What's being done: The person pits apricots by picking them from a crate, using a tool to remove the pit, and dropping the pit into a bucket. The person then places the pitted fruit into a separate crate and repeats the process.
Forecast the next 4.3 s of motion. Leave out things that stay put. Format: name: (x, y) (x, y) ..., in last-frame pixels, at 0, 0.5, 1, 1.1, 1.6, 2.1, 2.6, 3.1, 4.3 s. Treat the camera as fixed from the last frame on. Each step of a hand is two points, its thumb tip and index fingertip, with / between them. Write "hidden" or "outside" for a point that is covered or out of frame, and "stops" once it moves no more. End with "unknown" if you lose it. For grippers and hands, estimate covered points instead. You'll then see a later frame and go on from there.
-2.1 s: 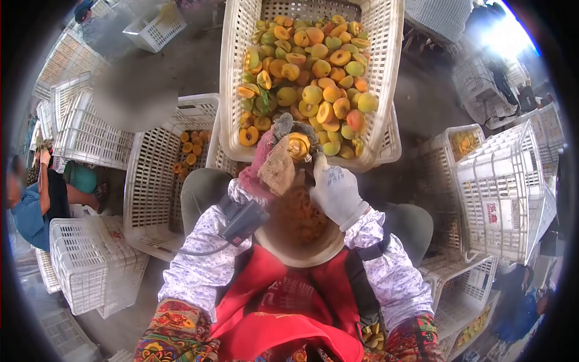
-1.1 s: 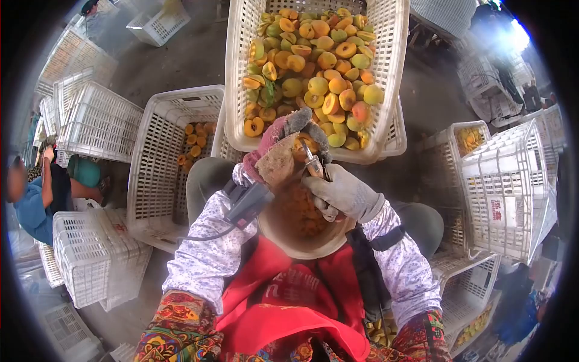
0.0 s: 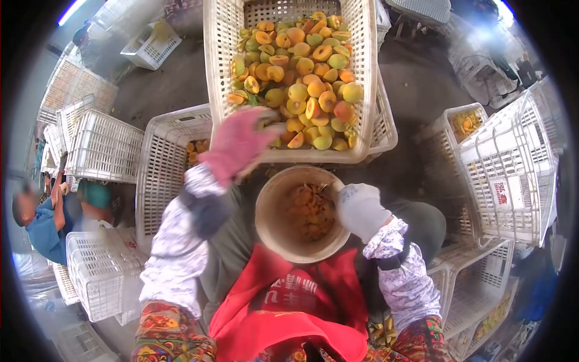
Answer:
metal pitting tool with wooden handle: (327, 192) (349, 148) (311, 157) (311, 159) (299, 159) (295, 162) (294, 169) (293, 191) (311, 149)
apricot half: hidden (310, 115) (286, 142) (284, 143) (283, 145) (284, 146) (284, 149) (264, 151) hidden
left hand: (278, 131)/(266, 111) (299, 130)/(306, 113) (281, 142)/(292, 121) (289, 152)/(292, 129) (266, 128)/(281, 126) (266, 123)/(282, 129) (268, 125)/(286, 135) (244, 129)/(269, 131) (301, 148)/(299, 121)
right hand: (331, 202)/(341, 193) (348, 162)/(360, 159) (318, 171)/(326, 155) (314, 172)/(322, 155) (309, 183)/(310, 159) (304, 185)/(306, 154) (294, 185)/(297, 177) (291, 211)/(289, 215) (313, 165)/(324, 154)

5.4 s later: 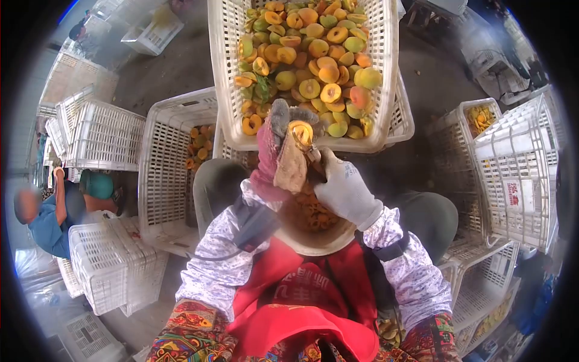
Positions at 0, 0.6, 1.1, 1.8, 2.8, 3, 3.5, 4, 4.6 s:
metal pitting tool with wooden handle: (313, 155) (313, 161) (315, 160) (304, 182) (342, 172) (347, 161) (324, 153) (315, 154) (312, 163)
apricot half: (300, 133) (305, 140) (308, 139) (293, 159) hidden hidden hidden hidden hidden
left hand: (285, 113)/(302, 116) (291, 109)/(306, 121) (296, 112)/(313, 120) (277, 117)/(295, 136) (291, 131)/(287, 117) (287, 118)/(288, 108) (309, 152)/(313, 125) (287, 125)/(296, 120) (284, 116)/(302, 124)
right hand: (313, 174)/(319, 162) (312, 179)/(316, 169) (313, 179)/(318, 172) (305, 204)/(301, 204) (347, 184)/(357, 176) (347, 178)/(359, 170) (326, 171)/(336, 155) (323, 172)/(329, 159) (317, 185)/(317, 160)

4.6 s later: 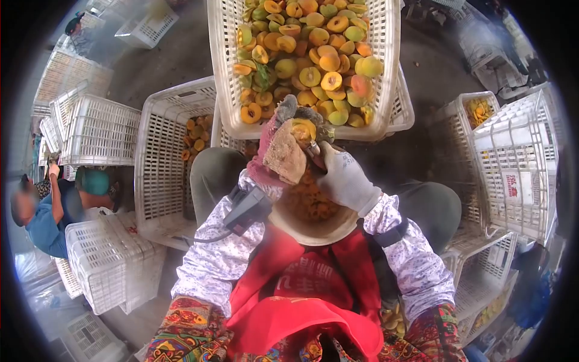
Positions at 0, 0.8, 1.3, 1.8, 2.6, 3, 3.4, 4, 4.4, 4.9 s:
left hand: (287, 103)/(305, 111) (285, 112)/(301, 109) (285, 105)/(302, 110) (289, 104)/(304, 106) (296, 107)/(311, 111) (292, 109)/(309, 117) (292, 102)/(308, 115) (296, 105)/(307, 109) (312, 106)/(321, 126) (304, 100)/(317, 111)
right hand: (319, 173)/(319, 148) (316, 166)/(321, 147) (308, 168)/(309, 151) (307, 167)/(307, 156) (311, 174)/(311, 166) (317, 158)/(322, 146) (312, 169)/(313, 160) (312, 174)/(310, 170) (313, 171)/(309, 167) (308, 166)/(306, 168)

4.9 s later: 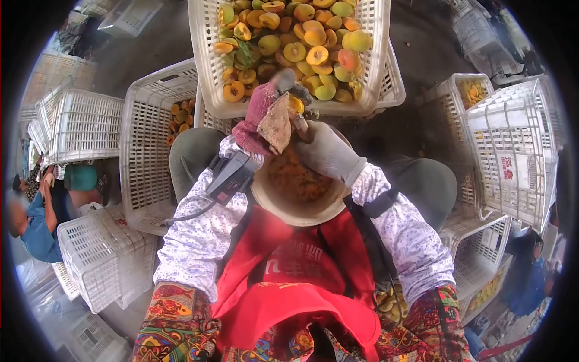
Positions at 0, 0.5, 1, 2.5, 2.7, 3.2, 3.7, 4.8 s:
metal pitting tool with wooden handle: (301, 126) (299, 108) (303, 119) (303, 122) (307, 120) (308, 160) (344, 130) (308, 113)
apricot half: (295, 105) (284, 89) (293, 98) (299, 97) (296, 97) (219, 94) hidden hidden
left hand: (287, 73)/(302, 85) (266, 69)/(286, 76) (281, 78)/(293, 69) (280, 67)/(301, 78) (275, 69)/(299, 74) (235, 92)/(235, 81) (273, 92)/(266, 72) (274, 83)/(290, 77)
right hand: (293, 142)/(291, 144) (301, 131)/(308, 117) (296, 142)/(307, 119) (307, 142)/(309, 125) (309, 142)/(314, 138) (319, 178)/(321, 174) (351, 145)/(363, 139) (320, 138)/(325, 119)

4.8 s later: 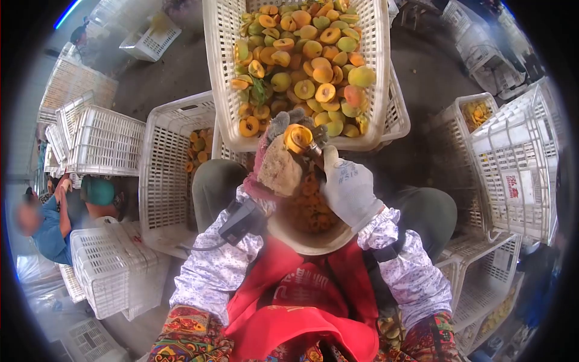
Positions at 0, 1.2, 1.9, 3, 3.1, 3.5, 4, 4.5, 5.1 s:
metal pitting tool with wooden handle: (315, 150) (307, 172) (335, 186) (306, 144) (303, 145) (301, 153) (311, 160) (307, 165) (319, 191)
apricot half: (298, 138) (295, 151) hidden hidden hidden hidden hidden hidden hidden
apricot half: (304, 89) (304, 89) hidden (292, 131) (289, 132) (288, 134) (298, 141) (296, 137) hidden
left hand: (284, 123)/(299, 116) (285, 116)/(305, 138) (312, 91)/(303, 75) (266, 114)/(286, 117) (264, 111)/(285, 116) (266, 108)/(289, 116) (285, 108)/(303, 120) (279, 105)/(300, 110) (234, 132)/(233, 120)
right hand: (326, 173)/(331, 155) (304, 203)/(307, 216) (343, 201)/(351, 191) (314, 166)/(319, 141) (311, 169)/(317, 144) (301, 169)/(306, 154) (310, 179)/(308, 167) (305, 186)/(309, 192) (326, 204)/(333, 192)

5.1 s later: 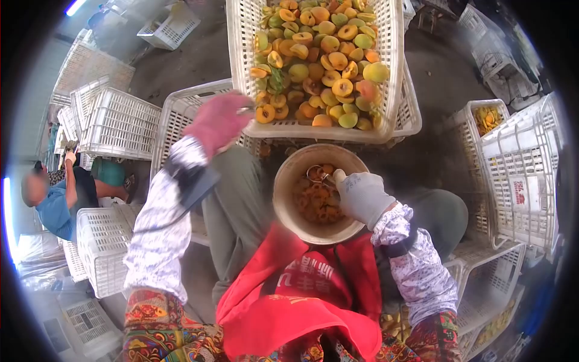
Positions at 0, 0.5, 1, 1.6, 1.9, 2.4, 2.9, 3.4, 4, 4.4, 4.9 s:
metal pitting tool with wooden handle: (329, 179) (330, 146) (341, 143) (326, 133) (327, 134) (324, 139) (320, 147) (325, 178) (361, 167) (357, 130) (325, 136)
apricot half: hidden hidden hidden (307, 115) (313, 123) (310, 122) (304, 129) (233, 115) hidden hidden hidden
apricot half: hidden hidden hidden hidden hidden hidden hidden hidden hidden (332, 106) (308, 119)
left hand: (251, 115)/(251, 105) (283, 106)/(276, 101) (273, 119)/(269, 115) (291, 100)/(310, 95) (297, 105)/(320, 105) (290, 96)/(318, 108) (291, 101)/(314, 113) (210, 94)/(242, 93) (351, 98)/(335, 78) (329, 110)/(332, 95) (292, 102)/(311, 100)
right hand: (335, 192)/(343, 182) (333, 163)/(341, 150) (344, 163)/(354, 147) (329, 153)/(339, 128) (330, 154)/(339, 138) (326, 160)/(334, 140) (317, 171)/(316, 174) (332, 198)/(340, 193) (371, 182)/(377, 172) (357, 145)/(366, 133) (330, 160)/(336, 138)

